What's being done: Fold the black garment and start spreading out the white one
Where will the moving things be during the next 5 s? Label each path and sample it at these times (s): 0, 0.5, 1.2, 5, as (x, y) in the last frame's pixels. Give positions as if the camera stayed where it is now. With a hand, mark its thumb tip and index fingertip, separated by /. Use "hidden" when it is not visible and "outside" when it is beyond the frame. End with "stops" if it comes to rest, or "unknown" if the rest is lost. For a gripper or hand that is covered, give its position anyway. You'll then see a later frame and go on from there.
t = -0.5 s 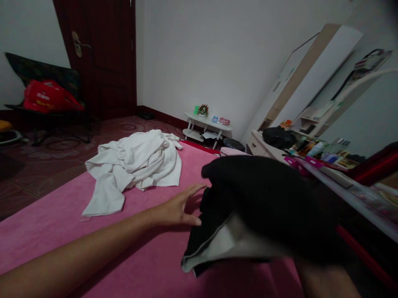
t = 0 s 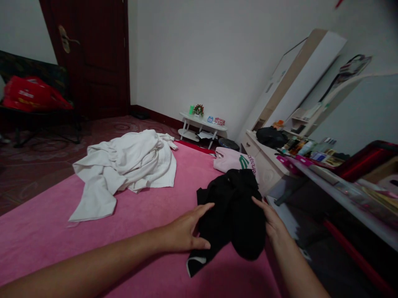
black long-sleeved top: (231, 214) (234, 213) (240, 216) (167, 195)
left hand: (209, 249)/(214, 203) (227, 214)/(216, 183) (210, 232)/(218, 217) (142, 210)/(153, 180)
right hand: (251, 198)/(252, 197) (247, 207)/(253, 196) (262, 210)/(260, 206) (206, 211)/(208, 187)

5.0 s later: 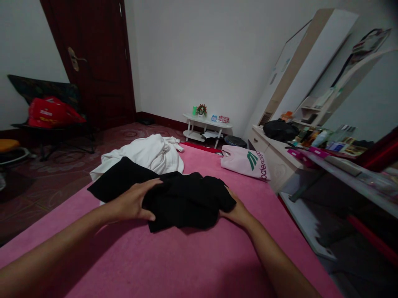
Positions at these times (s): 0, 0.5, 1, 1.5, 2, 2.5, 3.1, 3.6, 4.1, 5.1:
black long-sleeved top: (177, 197) (201, 243) (188, 175) (184, 182) (183, 183) (181, 185) (185, 180) (195, 212) (195, 219) (202, 214)
right hand: (216, 211)/(217, 186) (257, 259)/(242, 220) unknown

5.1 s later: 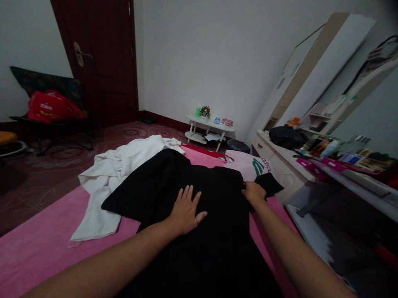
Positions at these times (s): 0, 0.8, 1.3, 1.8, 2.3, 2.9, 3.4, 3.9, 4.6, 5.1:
black long-sleeved top: (202, 228) (193, 225) (195, 224) (189, 222) (196, 222) (189, 223) (190, 224) (194, 225) (191, 235) (196, 225)
left hand: (206, 213)/(202, 192) (187, 175)/(184, 155) (189, 163)/(187, 159) (201, 188)/(205, 169) (189, 219)/(198, 204) (144, 187)/(139, 188) (147, 148)/(158, 139) (152, 214)/(157, 193) (132, 225)/(140, 216) (184, 176)/(190, 174)
right hand: (245, 188)/(245, 184) (234, 187)/(238, 189) (241, 187)/(245, 188) (254, 187)/(257, 178) (255, 201)/(254, 190) (225, 231)/(219, 228) (225, 230)/(219, 228) (251, 227)/(251, 217) (271, 275)/(261, 264) (247, 185)/(249, 176)

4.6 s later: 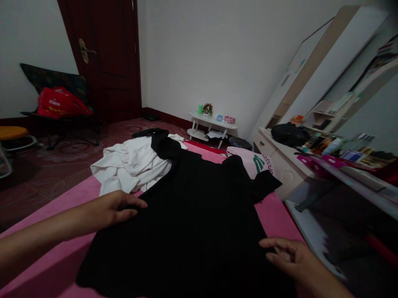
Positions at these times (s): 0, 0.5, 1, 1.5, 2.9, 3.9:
black long-sleeved top: (193, 219) (197, 213) (201, 205) (200, 205) (193, 215) (194, 220)
left hand: (141, 208)/(147, 202) (187, 169)/(192, 167) (189, 158)/(190, 149) (200, 161)/(202, 158) (183, 191)/(187, 187) (217, 185)/(226, 180)
right hand: (264, 255)/(257, 248) (246, 178)/(248, 170) (244, 165)/(248, 164) (233, 170)/(231, 162) (205, 188)/(208, 179) (260, 188)/(260, 182)

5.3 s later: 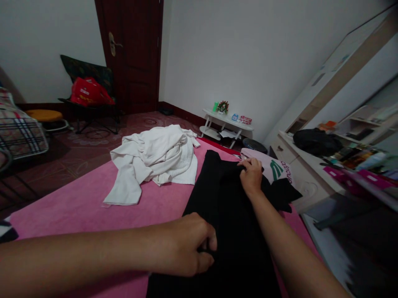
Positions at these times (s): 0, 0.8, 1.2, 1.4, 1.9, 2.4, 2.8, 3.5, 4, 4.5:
black long-sleeved top: (224, 219) (223, 212) (220, 210) (219, 211) (217, 234) (225, 236) (226, 234) (223, 223) stops
left hand: (209, 266)/(217, 257) (215, 195)/(215, 177) (217, 195)/(215, 180) (217, 195)/(215, 181) (216, 197)/(213, 181) (212, 208)/(212, 190) outside/(208, 248) (220, 194)/(220, 181) unknown
right hand: (246, 170)/(238, 165) (224, 168)/(230, 164) (228, 166)/(225, 163) (212, 162)/(211, 156) (210, 178)/(207, 173) outside/(186, 287) outside (269, 193)/(275, 182) unknown

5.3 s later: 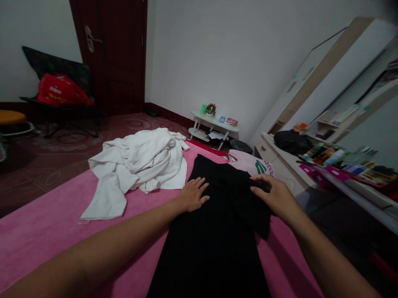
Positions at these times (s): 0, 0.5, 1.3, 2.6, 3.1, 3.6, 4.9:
black long-sleeved top: (211, 228) (209, 225) (215, 213) hidden hidden (211, 222) (212, 239)
left hand: (210, 196)/(209, 184) (200, 180)/(200, 171) (212, 164)/(212, 152) (218, 194)/(216, 181) (216, 194)/(216, 182) (215, 193)/(215, 181) (208, 168)/(218, 167)
right hand: (252, 186)/(249, 180) (215, 247)/(211, 215) (195, 228)/(192, 205) unknown

